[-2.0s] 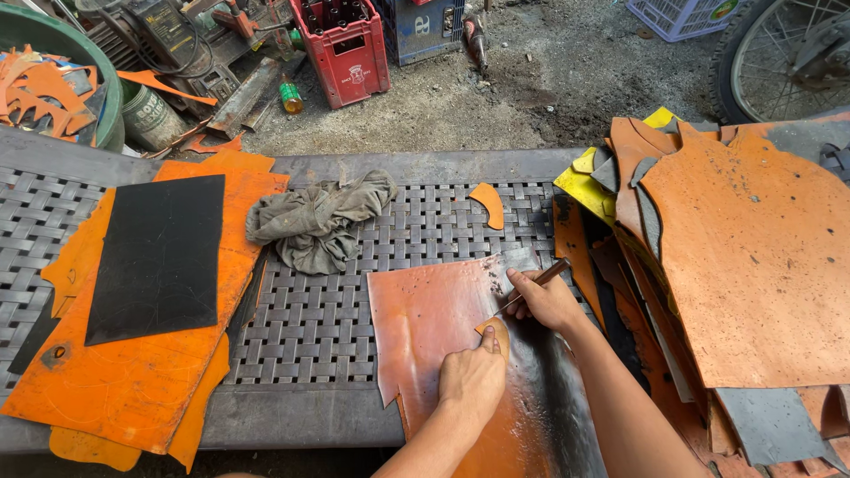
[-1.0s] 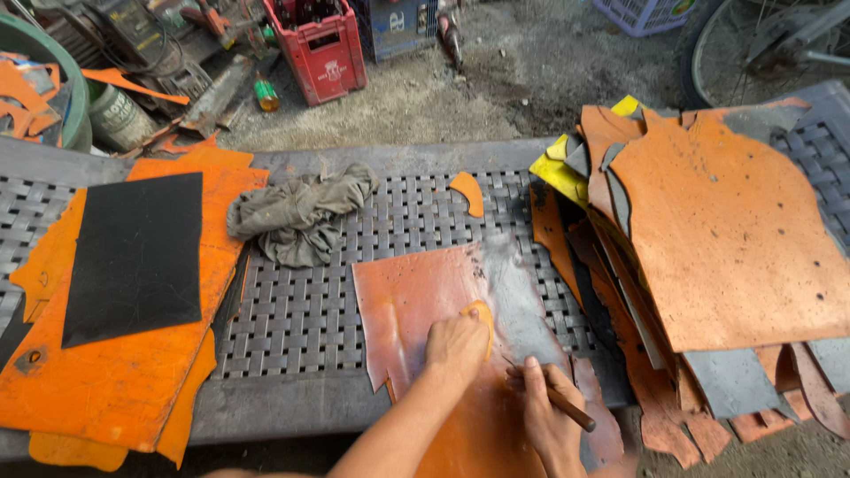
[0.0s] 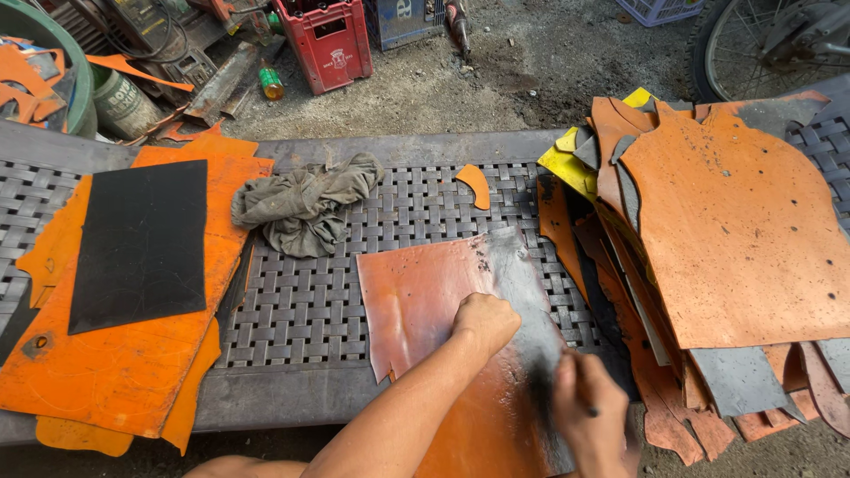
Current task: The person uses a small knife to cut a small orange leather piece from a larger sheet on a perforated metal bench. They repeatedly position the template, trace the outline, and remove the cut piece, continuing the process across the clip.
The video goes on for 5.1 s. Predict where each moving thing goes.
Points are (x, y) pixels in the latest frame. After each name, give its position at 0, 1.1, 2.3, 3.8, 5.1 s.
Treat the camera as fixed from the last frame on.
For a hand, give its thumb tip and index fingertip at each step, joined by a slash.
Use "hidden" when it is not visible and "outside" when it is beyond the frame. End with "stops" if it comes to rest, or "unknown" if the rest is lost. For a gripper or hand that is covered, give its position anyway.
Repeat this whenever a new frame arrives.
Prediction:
wooden-handled awl: (584, 396) (480, 288) (488, 250) (552, 375) (564, 392)
small curved orange template: hidden (483, 335) (477, 317) (456, 367) (492, 368)
left hand: (492, 327)/(492, 330) (507, 343)/(496, 344) (501, 352)/(496, 341) (468, 406)/(446, 369) (498, 402)/(474, 361)
right hand: (566, 360)/(566, 355) (462, 305)/(477, 312) (466, 255)/(474, 272) (533, 368)/(541, 352) (546, 372)/(548, 354)

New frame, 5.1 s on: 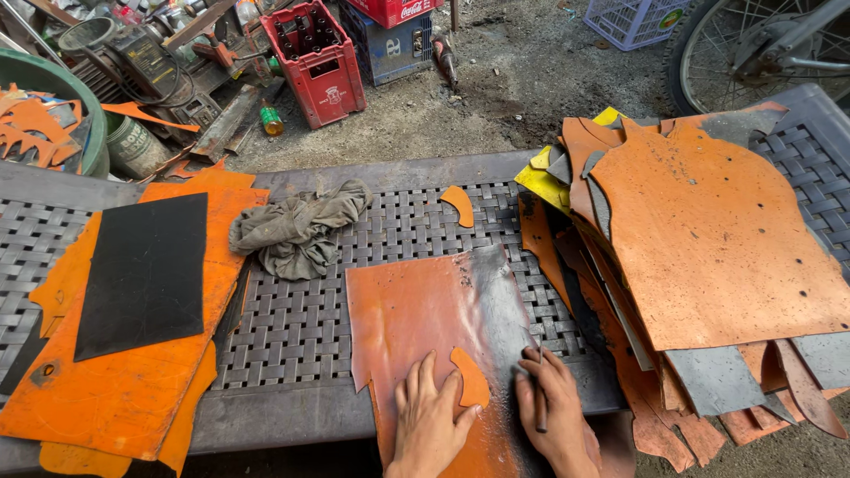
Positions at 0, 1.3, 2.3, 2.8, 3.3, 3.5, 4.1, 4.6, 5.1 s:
wooden-handled awl: (539, 397) (515, 369) stops
small curved orange template: (470, 377) (487, 325) stops
left hand: (476, 410)/(453, 371) (480, 342)/(483, 315) (479, 343)/(481, 317) (468, 337)/(479, 318) stops
right hand: (521, 379)/(523, 361) (496, 362)/(497, 343) (494, 360)/(496, 344) stops

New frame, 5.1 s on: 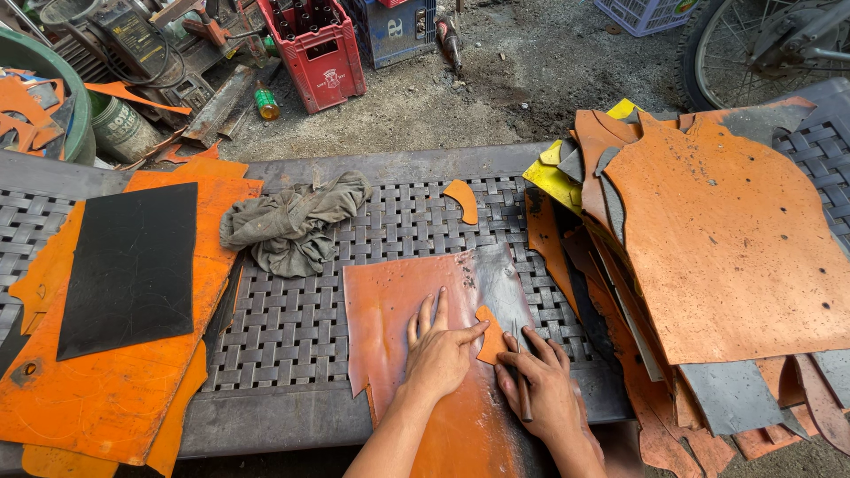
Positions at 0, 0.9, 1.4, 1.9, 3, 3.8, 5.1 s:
wooden-handled awl: (523, 384) (522, 382) (542, 304) (540, 313) (532, 405) (631, 371) (472, 299)
left hand: (469, 341)/(487, 328) (493, 353)/(489, 323) (495, 357)/(489, 323) (495, 356)/(490, 323) (495, 358)/(481, 336) (503, 359)/(503, 350) (499, 354)/(508, 359)
right hand: (499, 371)/(502, 358) (502, 371)/(504, 354) (520, 289)/(503, 304) (518, 299)/(503, 311) (511, 378)/(496, 381) (597, 326)/(584, 319) (455, 318)/(472, 329)

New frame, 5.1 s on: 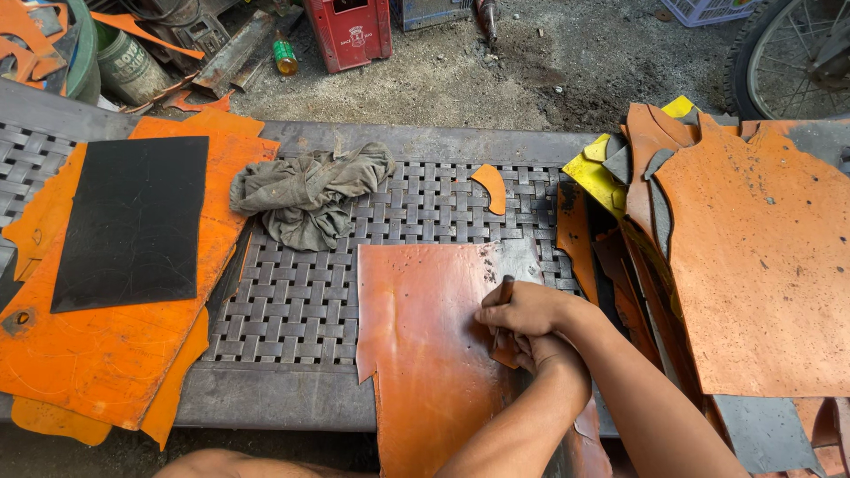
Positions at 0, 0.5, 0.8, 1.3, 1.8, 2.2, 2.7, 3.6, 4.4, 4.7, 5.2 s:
wooden-handled awl: (503, 301) (505, 301) (469, 314) (509, 269) (510, 260) (629, 340) (601, 455) (576, 427) (573, 396) (569, 399) (569, 405)
small curved orange template: (506, 352) (507, 353) (503, 356) (506, 340) (508, 338) (506, 333) (486, 386) (536, 367) (551, 339) (550, 338) (545, 337)
left hand: (521, 359)/(529, 366) (519, 358)/(530, 365) (517, 358)/(530, 365) (512, 356)/(525, 360) (512, 357)/(523, 360) (530, 373)/(517, 367) (476, 424)/(484, 380) (526, 391)/(523, 349) (539, 356)/(539, 323) (537, 355)/(531, 317) (537, 352)/(519, 305)
right hand: (483, 319)/(499, 333) (482, 314)/(498, 330) (444, 317)/(461, 310) (486, 275)/(490, 287) (489, 261)/(498, 278) (605, 305)/(587, 320) (586, 422)/(589, 412) (554, 407)/(567, 388) (548, 379)/(559, 362) (543, 379)/(553, 366) (543, 380)/(552, 367)

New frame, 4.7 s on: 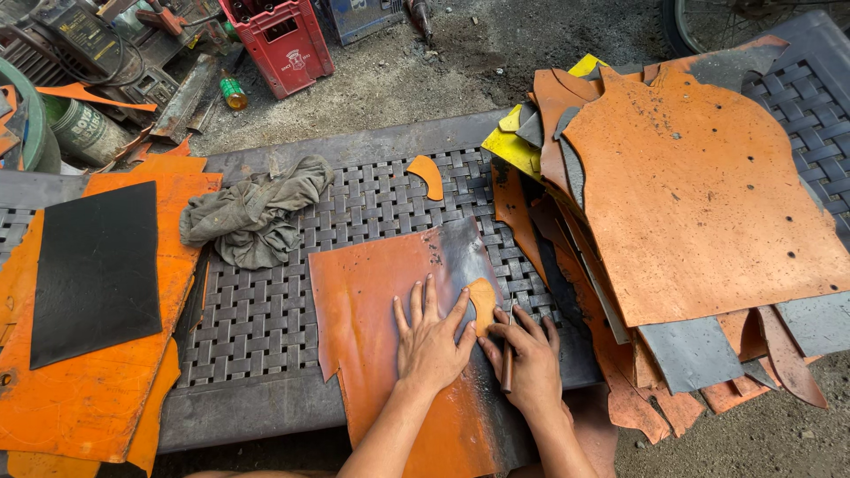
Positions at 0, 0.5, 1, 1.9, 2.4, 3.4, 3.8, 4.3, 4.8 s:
wooden-handled awl: (507, 357) (507, 363) (524, 362) (525, 360) (518, 356) (536, 341) (523, 357) stops
small curved orange template: (483, 305) (478, 305) (452, 277) (488, 307) (487, 312) (505, 301) (479, 305) (482, 309) (485, 309)
left hand: (472, 323)/(465, 289) (472, 320)/(451, 280) (460, 287)/(447, 274) (491, 339)/(474, 313) (479, 334)/(475, 309) (467, 333)/(465, 307) (471, 332)/(468, 303) (476, 336)/(477, 309) (476, 335)/(472, 301)
right hand: (481, 343)/(490, 330) (480, 345)/(488, 332) (503, 335)/(507, 327) (504, 339)/(508, 328) (493, 343)/(503, 324) (507, 317)/(524, 315) (497, 339)/(509, 335) stops

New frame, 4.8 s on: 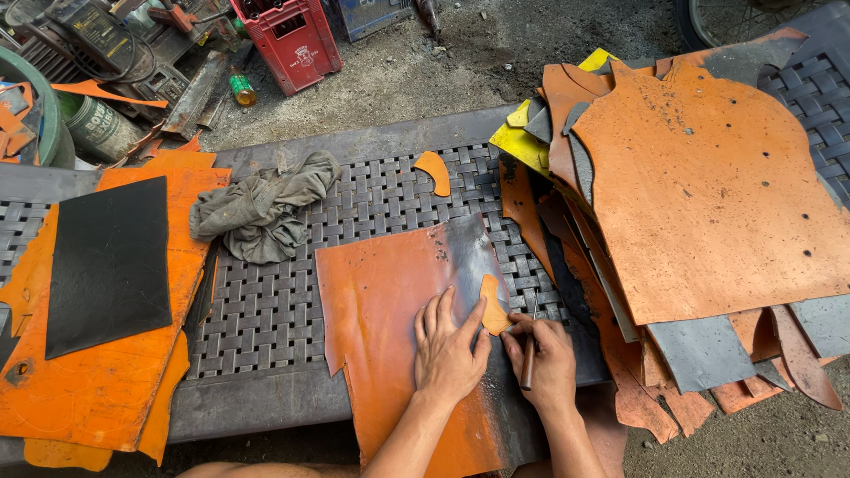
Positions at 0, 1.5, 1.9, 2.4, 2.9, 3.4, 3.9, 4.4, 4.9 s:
wooden-handled awl: (529, 353) (534, 351) (534, 352) (530, 354) (532, 353) (539, 353) (557, 354) (546, 352) (543, 351)
right hand: (503, 338)/(514, 332) (511, 334)/(521, 325) (510, 334)/(520, 326) (509, 338)/(511, 325) (511, 335)/(515, 323) (517, 332)/(524, 323) (546, 337)/(540, 324) (535, 336)/(530, 322) (530, 337)/(526, 321)

